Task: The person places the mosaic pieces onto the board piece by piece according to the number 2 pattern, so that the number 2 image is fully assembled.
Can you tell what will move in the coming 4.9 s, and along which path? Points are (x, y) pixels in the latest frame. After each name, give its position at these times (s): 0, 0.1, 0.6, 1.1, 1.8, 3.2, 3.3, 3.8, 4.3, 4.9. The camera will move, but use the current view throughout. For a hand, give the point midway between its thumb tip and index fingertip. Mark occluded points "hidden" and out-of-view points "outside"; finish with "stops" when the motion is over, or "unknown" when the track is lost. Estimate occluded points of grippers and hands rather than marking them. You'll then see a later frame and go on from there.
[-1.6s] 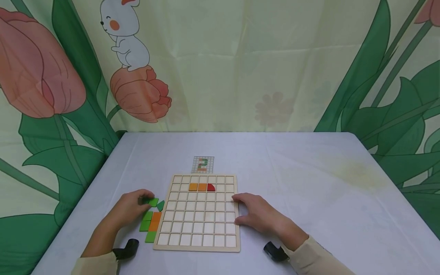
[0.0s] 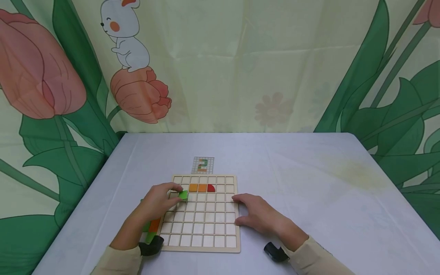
light green square tile: (183, 196) (186, 196) (196, 196) (203, 197) (207, 197) stops
left hand: (184, 196) (187, 196) (199, 196) (205, 198) (210, 198) (213, 199) (213, 199) (213, 199) (214, 198) (215, 195)

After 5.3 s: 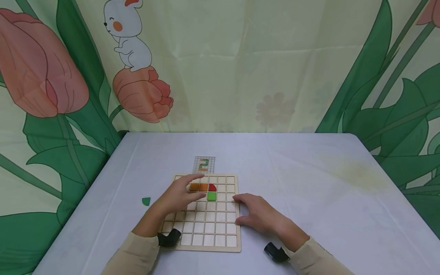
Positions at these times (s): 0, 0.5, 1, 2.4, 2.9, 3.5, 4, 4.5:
left hand: (207, 185) (188, 183) (178, 181) (157, 195) (164, 200) (162, 201) (162, 201) (166, 198)

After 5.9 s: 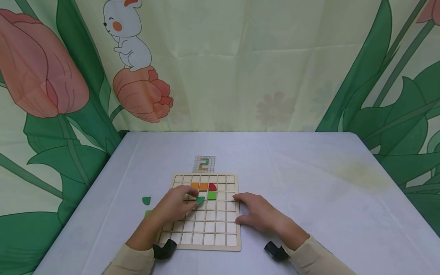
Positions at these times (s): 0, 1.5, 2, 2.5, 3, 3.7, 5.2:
dark green quarter-circle tile: (200, 200) (210, 203) stops
left hand: (200, 202) (211, 204) (212, 205) (211, 205) (211, 205) (211, 204) (213, 191)

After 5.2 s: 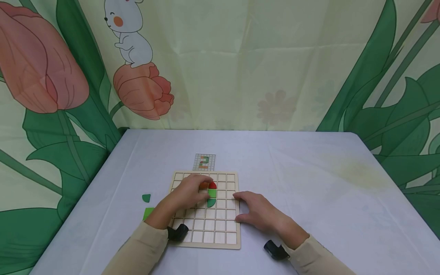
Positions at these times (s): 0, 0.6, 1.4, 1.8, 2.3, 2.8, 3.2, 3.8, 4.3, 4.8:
left hand: (214, 189) (215, 193) (215, 195) (215, 194) (209, 191) (197, 189) (187, 188) (167, 192) (155, 198) (149, 200)

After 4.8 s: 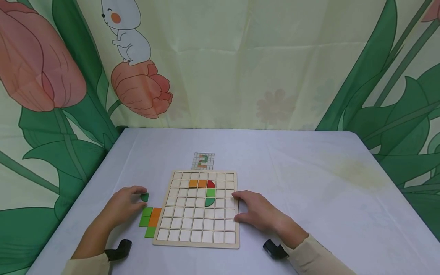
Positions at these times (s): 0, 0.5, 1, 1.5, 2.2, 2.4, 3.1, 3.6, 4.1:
light green square tile: (147, 212) (147, 212) (149, 211) (149, 209) (153, 203) (162, 201) (184, 200) (195, 201) (198, 202)
left hand: (147, 199) (148, 206) (150, 211) (150, 211) (155, 206) (163, 204) (186, 201) (196, 202) (199, 202)

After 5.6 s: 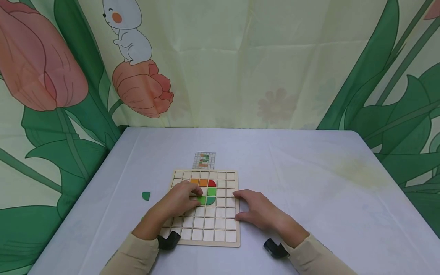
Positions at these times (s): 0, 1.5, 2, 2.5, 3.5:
left hand: (203, 202) (155, 190) (148, 196) (149, 197) (150, 194)

